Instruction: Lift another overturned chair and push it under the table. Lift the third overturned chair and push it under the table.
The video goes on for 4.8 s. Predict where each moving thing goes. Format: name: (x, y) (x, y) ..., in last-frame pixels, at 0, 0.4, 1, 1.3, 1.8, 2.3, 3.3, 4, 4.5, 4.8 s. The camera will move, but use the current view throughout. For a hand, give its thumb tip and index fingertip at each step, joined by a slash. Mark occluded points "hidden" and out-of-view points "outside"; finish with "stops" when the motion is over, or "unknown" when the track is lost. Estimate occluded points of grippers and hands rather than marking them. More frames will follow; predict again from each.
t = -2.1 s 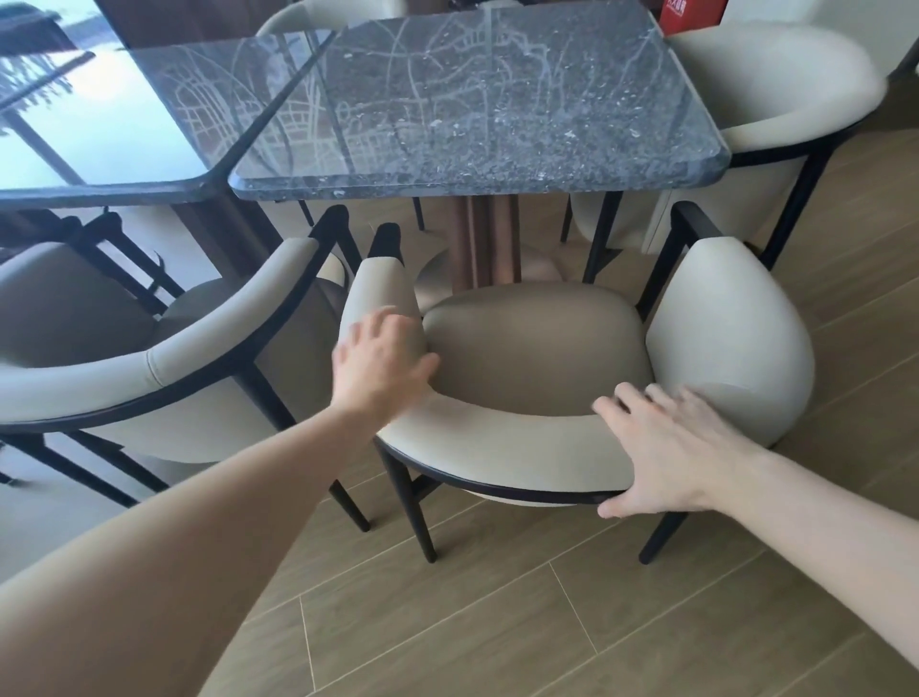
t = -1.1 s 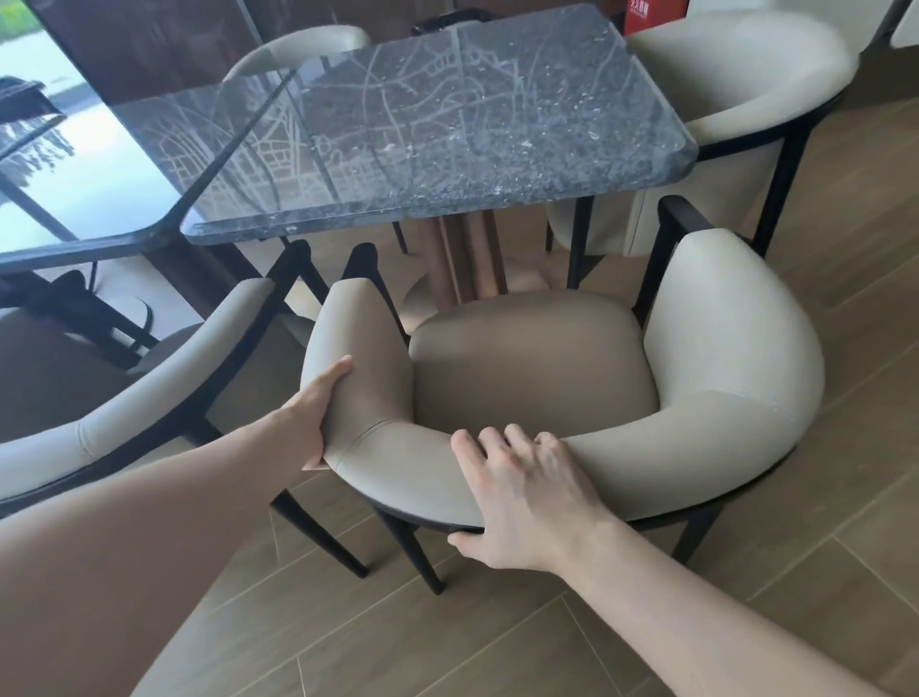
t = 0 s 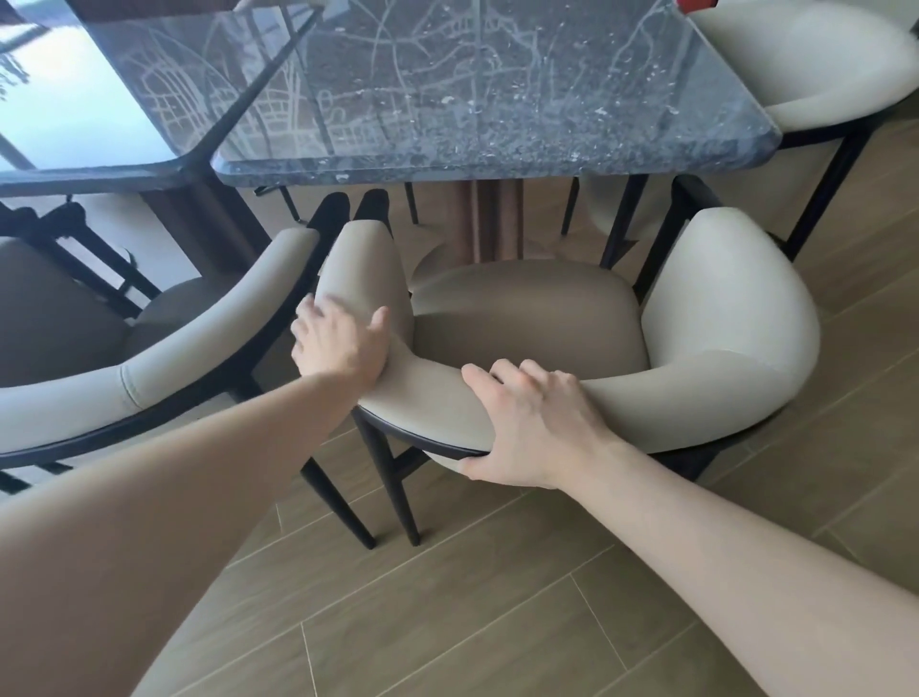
beige armchair with black legs: (543, 359) (550, 361) (556, 388) (560, 391) (567, 381) (559, 327) (559, 327) (559, 327) (559, 327) hidden
left hand: (385, 307)/(341, 297) (521, 463)/(503, 378) (501, 503)/(503, 411) (507, 506)/(504, 409) (527, 492)/(522, 395) (506, 344)/(529, 308) unknown
right hand: (457, 460)/(477, 382) (580, 490)/(576, 382) (627, 506)/(633, 426) (634, 515)/(625, 435) (649, 496)/(641, 410) (589, 405)/(577, 318) unknown

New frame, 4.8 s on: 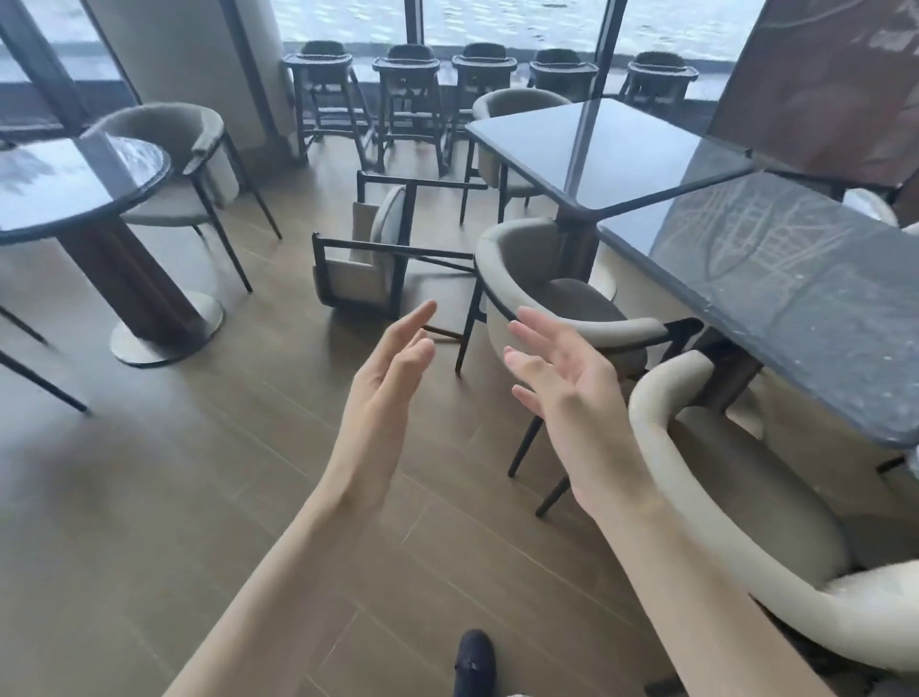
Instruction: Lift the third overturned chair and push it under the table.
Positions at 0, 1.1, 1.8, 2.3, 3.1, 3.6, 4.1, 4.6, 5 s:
left hand: (429, 336)/(441, 290) (246, 89)/(256, 76) (260, 43)/(268, 33) (213, 17)/(226, 12) (256, 2)/(272, 0) (311, 9)/(322, 7) (330, 64)/(339, 68) (345, 104)/(349, 112) (352, 174)/(354, 179)
right hand: (504, 341)/(509, 295) (298, 109)/(298, 94) (278, 69)/(278, 52) (232, 36)/(237, 27) (275, 14)/(281, 10) (315, 25)/(322, 23) (325, 76)/(331, 75) (342, 127)/(350, 128) (346, 181)/(352, 190)

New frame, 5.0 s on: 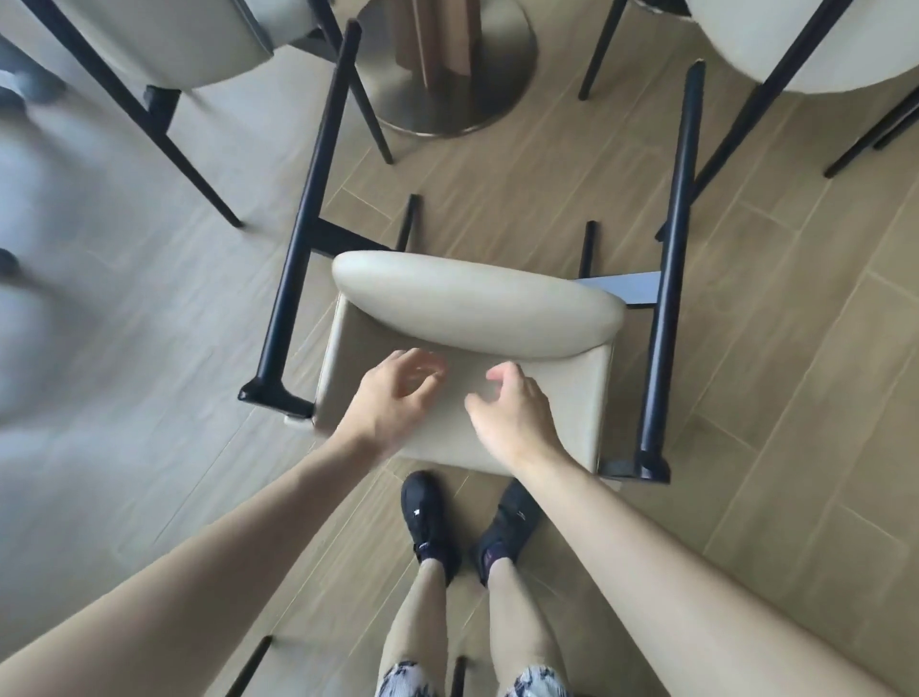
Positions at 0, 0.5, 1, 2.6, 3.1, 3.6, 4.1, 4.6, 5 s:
beige armchair with black legs: (471, 345) (476, 343) (483, 343) hidden hidden (497, 276) stops
left hand: (436, 378)/(445, 374) (337, 442)/(329, 415) (302, 419)/(303, 408) unknown
right hand: (477, 397)/(489, 379) (552, 467)/(559, 443) (601, 457)/(600, 442) unknown

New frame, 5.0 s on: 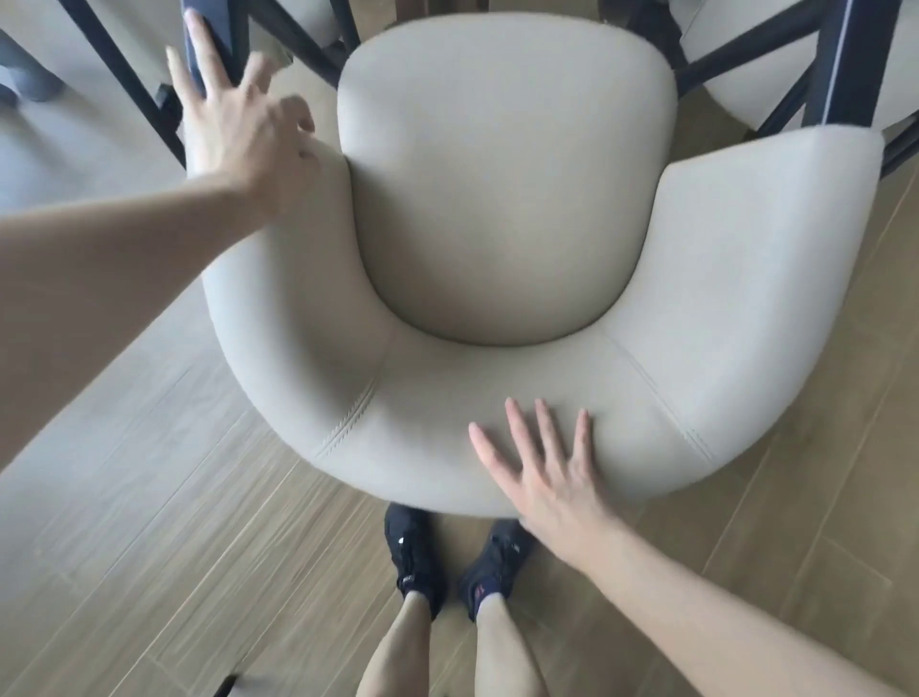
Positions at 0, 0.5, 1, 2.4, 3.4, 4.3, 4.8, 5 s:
beige armchair with black legs: (511, 290) (509, 308) (509, 281) (515, 176) (626, 68) outside outside outside
left hand: (288, 154)/(286, 131) (359, 511)/(432, 428) (418, 478)/(471, 393) (428, 324)/(473, 210) (558, 208)/(594, 95) (600, 141)/(607, 52) (641, 129)/(604, 73) (635, 133)/(601, 82)
right hand: (537, 521)/(485, 420) (530, 530)/(509, 436) (597, 487)/(567, 401) (604, 318)/(576, 227) (715, 181)/(681, 105) (728, 117)/(694, 49) stops

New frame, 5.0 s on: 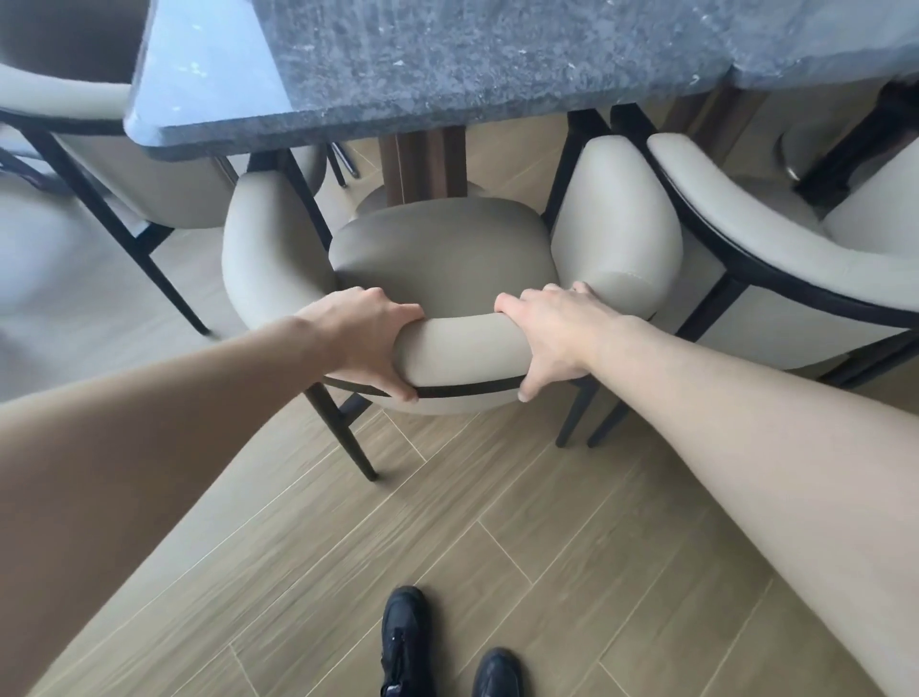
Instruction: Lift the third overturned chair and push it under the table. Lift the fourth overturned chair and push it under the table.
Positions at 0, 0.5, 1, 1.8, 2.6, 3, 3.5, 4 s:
beige armchair with black legs: (448, 287) (464, 270) (459, 270) stops
left hand: (416, 401)/(415, 336) (482, 401)/(463, 284) (494, 382)/(480, 304) outside unknown
right hand: (523, 399)/(511, 321) (534, 337)/(555, 272) (551, 302)/(555, 289) outside unknown

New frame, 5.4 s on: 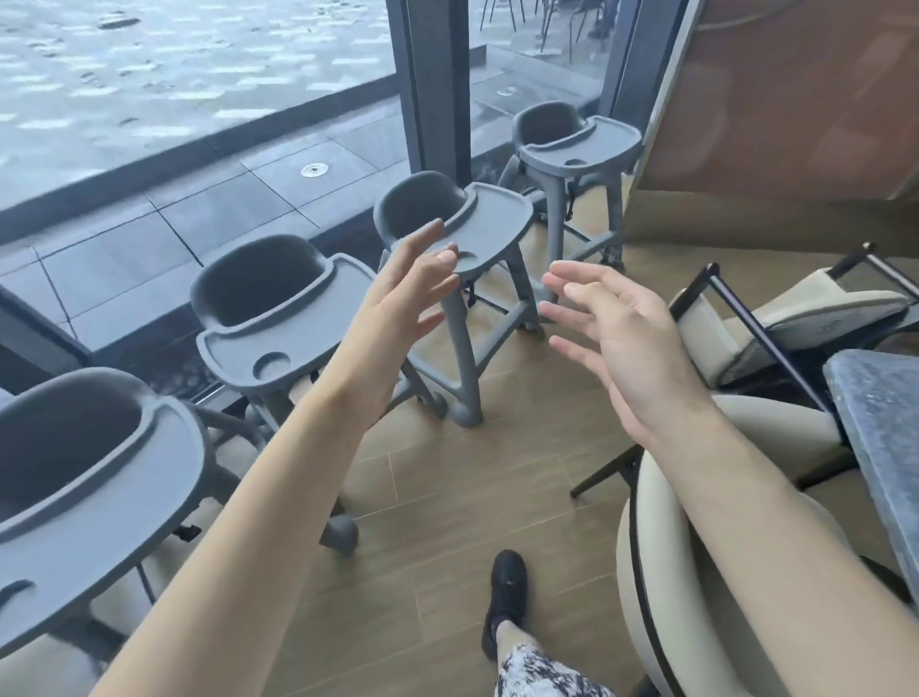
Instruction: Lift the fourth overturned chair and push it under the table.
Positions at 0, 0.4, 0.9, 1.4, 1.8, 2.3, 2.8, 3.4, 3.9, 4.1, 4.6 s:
left hand: (453, 243)/(460, 208) (509, 119)/(520, 108) (507, 77)/(520, 77) (549, 8)/(566, 10) (604, 11)/(623, 15) (720, 3)/(739, 8) (819, 12)/(835, 14) (832, 7)/(845, 9) (880, 15)/(899, 14) (914, 23)/outside outside
right hand: (574, 279)/(548, 259) (580, 152)/(561, 137) (553, 98)/(541, 90) (590, 31)/(580, 23) (645, 25)/(639, 18) (748, 19)/(740, 10) (837, 26)/(830, 16) (857, 4)/outside (905, 19)/(909, 9) outside outside

